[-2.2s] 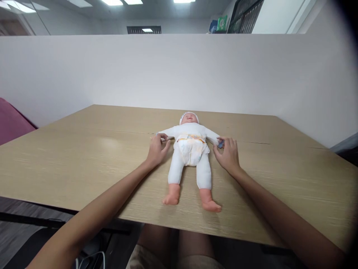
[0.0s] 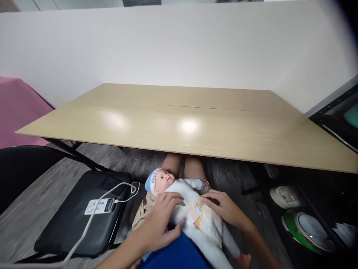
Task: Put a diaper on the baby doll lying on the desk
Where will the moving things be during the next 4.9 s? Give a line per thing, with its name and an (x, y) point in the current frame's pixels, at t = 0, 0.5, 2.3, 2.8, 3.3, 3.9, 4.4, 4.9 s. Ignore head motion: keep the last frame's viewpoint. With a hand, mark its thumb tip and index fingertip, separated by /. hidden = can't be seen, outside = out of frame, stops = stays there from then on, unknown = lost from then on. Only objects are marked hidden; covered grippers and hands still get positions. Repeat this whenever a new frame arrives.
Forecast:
baby doll in white clothes: (191, 209) (189, 211) (185, 207) (180, 214) (181, 214) (181, 213) (177, 213) (197, 219)
white diaper with orange print: (207, 221) (209, 222) hidden hidden hidden (194, 167) stops
left hand: (181, 222)/(185, 208) (201, 220)/(204, 214) (229, 221)/(226, 203) (227, 246)/(228, 222) (226, 248)/(225, 223) (225, 246)/(225, 221) (220, 245)/(220, 224) (170, 227)/(173, 229)
right hand: (204, 199)/(200, 201) (204, 188)/(203, 186) unknown

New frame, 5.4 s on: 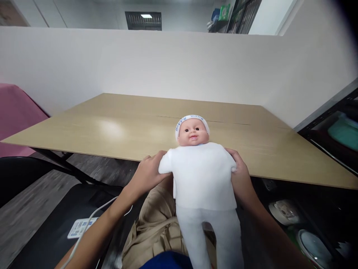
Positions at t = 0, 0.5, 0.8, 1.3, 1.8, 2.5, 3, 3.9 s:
baby doll in white clothes: (204, 191) (201, 180) (195, 174) (191, 150) (190, 129) (189, 121) stops
left hand: (171, 171)/(169, 156) (176, 164)/(174, 155) (172, 159)/(170, 149) (170, 142)/(164, 137) (173, 126)/(167, 122) (180, 104)/(176, 102) (184, 101)/(183, 102) (181, 104)/(180, 105)
right hand: (221, 164)/(221, 151) (225, 168)/(227, 164) (223, 165)/(225, 160) (211, 145)/(215, 143) (207, 129)/(210, 128) (198, 104)/(201, 102) (191, 101)/(191, 104) (196, 106)/(195, 105)

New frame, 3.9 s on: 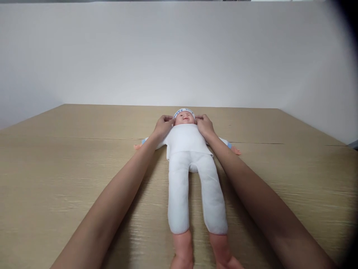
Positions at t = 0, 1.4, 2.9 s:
left hand: (175, 119)/(173, 119) (173, 121)/(172, 121) (173, 111)/(180, 113)

